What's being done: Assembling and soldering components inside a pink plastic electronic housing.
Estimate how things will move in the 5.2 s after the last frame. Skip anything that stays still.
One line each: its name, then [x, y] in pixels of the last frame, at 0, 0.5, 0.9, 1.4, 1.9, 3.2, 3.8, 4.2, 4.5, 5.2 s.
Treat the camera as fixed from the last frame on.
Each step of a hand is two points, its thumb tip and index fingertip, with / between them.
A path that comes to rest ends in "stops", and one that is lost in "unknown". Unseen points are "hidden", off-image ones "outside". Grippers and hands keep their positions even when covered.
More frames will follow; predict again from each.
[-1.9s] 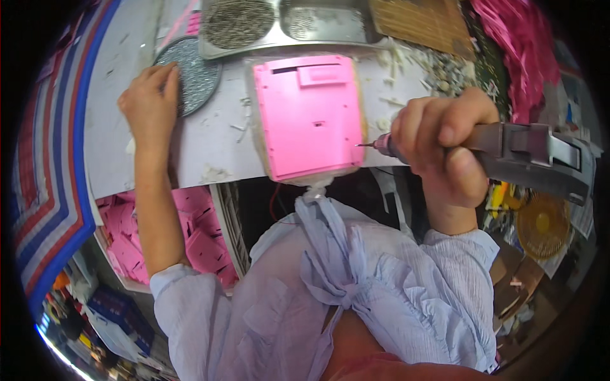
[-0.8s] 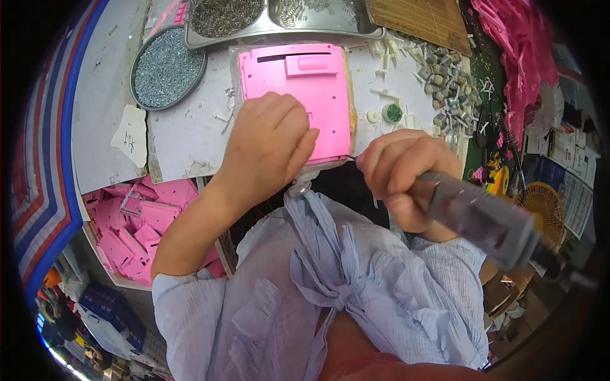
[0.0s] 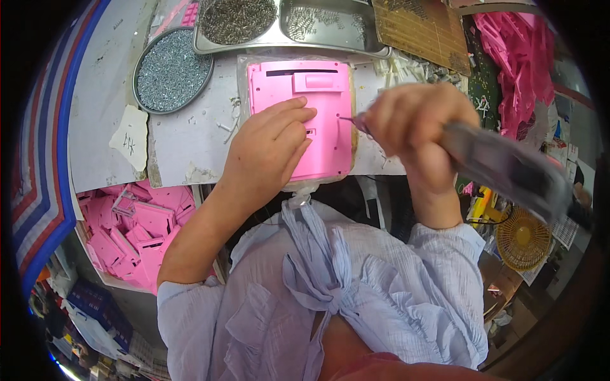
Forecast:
grey electric screwdriver: [486, 160] [475, 47] [481, 34] [457, 106] outside [382, 122] [364, 146] [340, 197] [309, 216] [352, 247]
closed pink plastic housing: [301, 119] [300, 117] [299, 119] [297, 118] [298, 120] [286, 125] stops
left hand: [306, 140]/[300, 137] [304, 145]/[300, 140] [307, 144]/[303, 140] [290, 142]/[285, 135] [283, 147]/[275, 146] [272, 147]/[265, 141] [177, 81]/[168, 76] [201, 102]/[192, 107] [254, 160]/[249, 155] [261, 185]/[274, 153]
right hand: [398, 165]/[411, 149] [410, 41]/[413, 51] [408, 35]/[394, 26] [436, 181]/[389, 114] outside/[271, 1] [344, 243]/[303, 135] [276, 184]/[283, 138] [230, 199]/[254, 177] [225, 237]/[248, 182] [256, 260]/[276, 217]

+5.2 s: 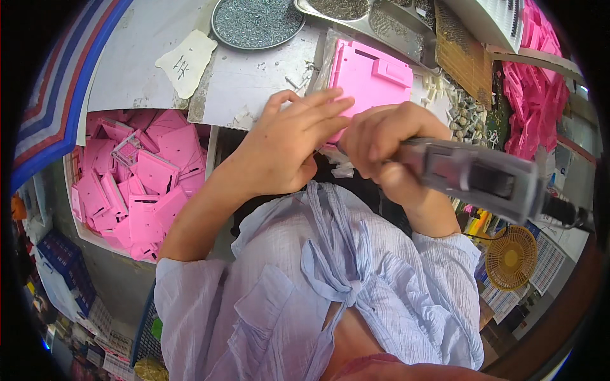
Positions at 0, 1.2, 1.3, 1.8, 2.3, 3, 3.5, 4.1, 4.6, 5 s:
grey electric screwdriver: [464, 173] [509, 154] [505, 135] [495, 173] [500, 150] [534, 126] [540, 127] hidden hidden hidden
closed pink plastic housing: [367, 95] [373, 98] [373, 97] [373, 100] [317, 84] hidden hidden hidden hidden hidden
open pink housing with circuit board: hidden hidden hidden hidden hidden hidden hidden [349, 56] [360, 107] [357, 101]
left hand: [315, 146]/[344, 117] [358, 125]/[379, 110] [357, 125]/[380, 109] [361, 126]/[383, 110] [279, 91]/[264, 64] [135, 70]/[134, 76] unknown
right hand: [373, 180]/[382, 152] [493, 119]/[487, 117] [492, 112]/[485, 108] [471, 147]/[464, 142] [550, 187]/[541, 164] [533, 120]/[524, 96] [520, 112]/[526, 92] [391, 41]/[347, 29] [386, 111]/[395, 95] [385, 105]/[385, 94]

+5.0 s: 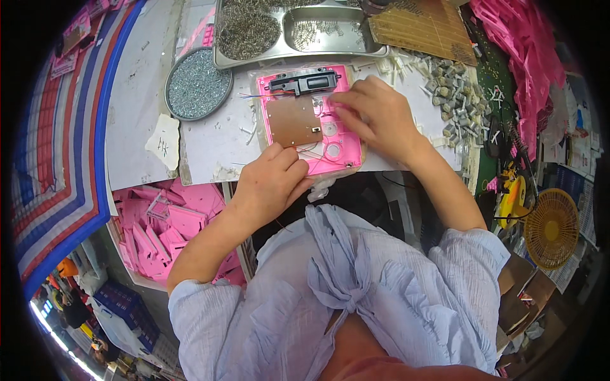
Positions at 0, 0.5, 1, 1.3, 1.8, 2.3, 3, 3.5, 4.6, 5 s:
left hand: [306, 183]/[299, 173] [307, 183]/[306, 173] [287, 193]/[280, 191] [301, 200]/[295, 201] [285, 184]/[280, 173] [281, 191]/[281, 180] [279, 188]/[278, 177] [283, 186]/[283, 174] [357, 45]/[347, 37] [306, 38]/[295, 34]
right hand: [338, 114]/[334, 103] [343, 137]/[323, 120] [311, 181]/[297, 163] [300, 184]/[293, 169] [302, 184]/[294, 167] outside outside [342, 156]/[340, 145] [414, 126]/[422, 116] [407, 136]/[413, 107]

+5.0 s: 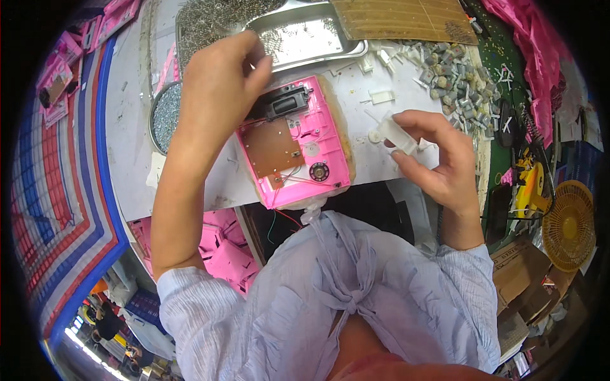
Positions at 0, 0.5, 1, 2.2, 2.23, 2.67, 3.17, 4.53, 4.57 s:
white plastic plunger piece: [397, 135] [384, 138] [335, 197] [349, 192] [352, 192] [394, 170] [339, 149] [323, 148] [323, 148]
small metal coil spring: hidden hidden [310, 193] [327, 191] [326, 191] [366, 168] hidden hidden hidden
left hand: [267, 55]/[255, 53] [299, 47]/[291, 37] [295, 187]/[294, 178] [325, 183]/[322, 175] [327, 187]/[324, 176] [325, 146]/[321, 137] [287, 148]/[284, 145] stops
right hand: [396, 150]/[398, 117] [388, 158]/[386, 129] [354, 207]/[343, 186] [364, 199]/[361, 180] [367, 197]/[364, 177] [394, 186]/[397, 160] [356, 156]/[349, 140] [437, 99]/[440, 87] [436, 98]/[440, 87]

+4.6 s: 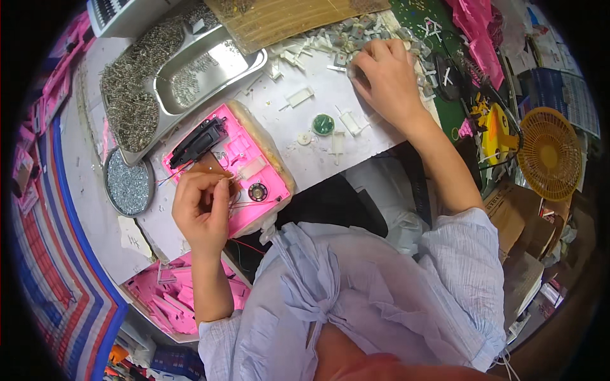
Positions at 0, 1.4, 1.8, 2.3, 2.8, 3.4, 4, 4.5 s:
small grey button piece: [354, 69] [336, 109] [358, 101] [355, 105] [354, 110] [346, 113] [325, 119] [291, 181]
left hand: [223, 180]/[220, 179] [323, 120]/[314, 116] [232, 22]/[235, 15] [224, 23]/[235, 12] [240, 16]/[250, 8] [226, 84]/[229, 82] [263, 228]/[261, 220] [274, 209]/[262, 191]
right hand: [360, 76]/[359, 64] [332, 127]/[333, 91] [354, 121]/[354, 84] [351, 126]/[350, 90] [350, 130]/[347, 95] [353, 130]/[337, 101] [340, 124]/[318, 108] [302, 193]/[273, 162]

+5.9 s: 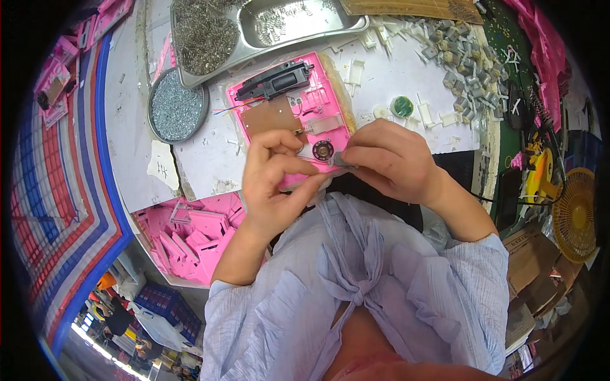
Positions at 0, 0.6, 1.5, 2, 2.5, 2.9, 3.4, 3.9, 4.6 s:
small grey button piece: [341, 160] [335, 105] [319, 98] stops
black-handled soldering iron: hidden hidden hidden hidden hidden hidden [546, 138] [539, 164] [396, 135]
left hand: [320, 174]/[310, 164] [300, 155]/[300, 145] [270, 141]/[265, 134] [256, 152]/[231, 134] [293, 107]/[291, 88] [296, 99]/[296, 92] [304, 102]/[297, 96] [307, 105]/[302, 100] [307, 106]/[303, 100]
right hand: [352, 169]/[345, 154] [344, 115]/[340, 95] [337, 94]/[330, 79] [288, 111]/[278, 105] [307, 99]/[304, 89] [340, 89]/[340, 82] [556, 151]/[552, 141] [544, 187]/[542, 176] [384, 141]/[396, 122]

